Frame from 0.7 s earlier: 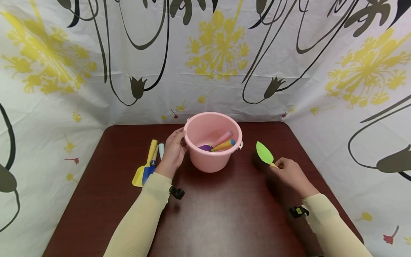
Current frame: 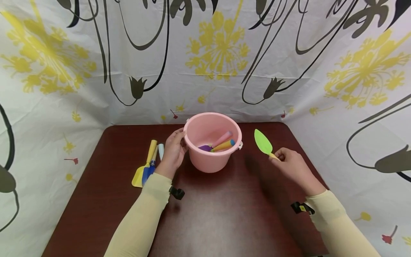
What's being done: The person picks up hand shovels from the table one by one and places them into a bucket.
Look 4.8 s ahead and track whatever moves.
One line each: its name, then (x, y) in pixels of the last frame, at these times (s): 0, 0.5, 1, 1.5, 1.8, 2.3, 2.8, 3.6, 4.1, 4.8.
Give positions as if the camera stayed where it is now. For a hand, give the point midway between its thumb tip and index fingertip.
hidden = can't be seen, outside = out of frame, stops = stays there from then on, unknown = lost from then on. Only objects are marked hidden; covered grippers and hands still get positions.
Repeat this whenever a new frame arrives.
green shovel with yellow handle: (269, 153) (266, 147) (260, 141) (253, 137) (248, 136) (235, 134) (224, 136) (213, 137) (209, 141) (205, 145)
right hand: (277, 159) (273, 153) (267, 148) (262, 143) (257, 142) (241, 139) (232, 141) (217, 143) (214, 143) (216, 148)

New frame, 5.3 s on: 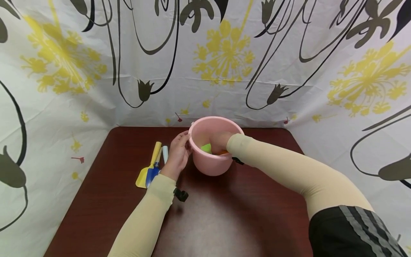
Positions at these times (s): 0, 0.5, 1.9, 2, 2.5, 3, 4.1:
right hand: (222, 153) (222, 154) (233, 130) (235, 128) (247, 126) (243, 128) (243, 126)

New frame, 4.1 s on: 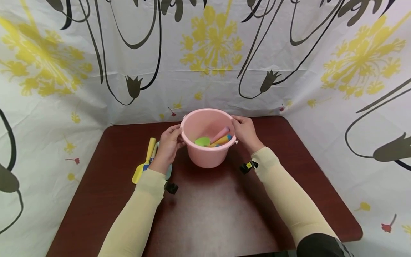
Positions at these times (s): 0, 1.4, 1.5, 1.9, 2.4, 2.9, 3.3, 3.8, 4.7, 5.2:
yellow shovel with blue handle tip: (146, 163) (146, 163) (146, 163) (146, 162) (143, 164) (141, 161) (139, 160) (136, 159) (145, 147) (161, 136)
left hand: (186, 127) (153, 137) (154, 139) (154, 143) (149, 143) (147, 141) (146, 137) (144, 136) (149, 123) (165, 110)

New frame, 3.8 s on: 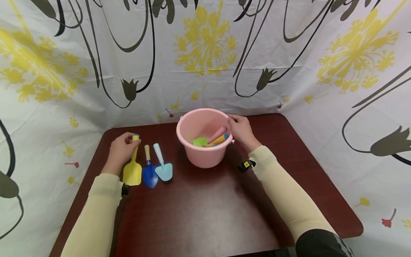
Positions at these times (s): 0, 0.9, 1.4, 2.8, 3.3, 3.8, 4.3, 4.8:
yellow shovel with blue handle tip: (133, 161) (140, 149) (154, 137) (198, 117) (204, 126) (204, 131) (202, 135) (204, 136)
left hand: (141, 138) (144, 125) (157, 112) (206, 92) (214, 104) (215, 112) (212, 120) (211, 124)

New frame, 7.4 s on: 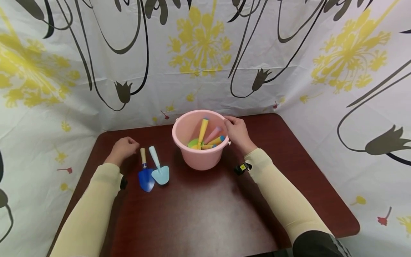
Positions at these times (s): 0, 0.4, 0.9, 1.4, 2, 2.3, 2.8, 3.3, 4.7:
dark blue shovel with wooden handle: (145, 168) (145, 168) (145, 168) (145, 169) (142, 169) (140, 170) (139, 171) (139, 172) (168, 137)
left hand: (141, 145) (144, 150) (147, 152) (147, 152) (144, 152) (141, 152) (141, 148) (144, 146) (151, 114)

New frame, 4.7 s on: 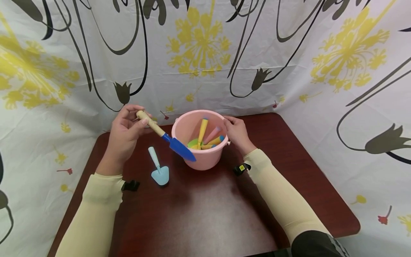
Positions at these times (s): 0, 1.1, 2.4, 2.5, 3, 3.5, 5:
dark blue shovel with wooden handle: (167, 137) (188, 130) (194, 142) (193, 143) (192, 144) stops
left hand: (150, 115) (182, 110) (196, 126) (195, 126) (194, 131) (196, 134) (170, 116)

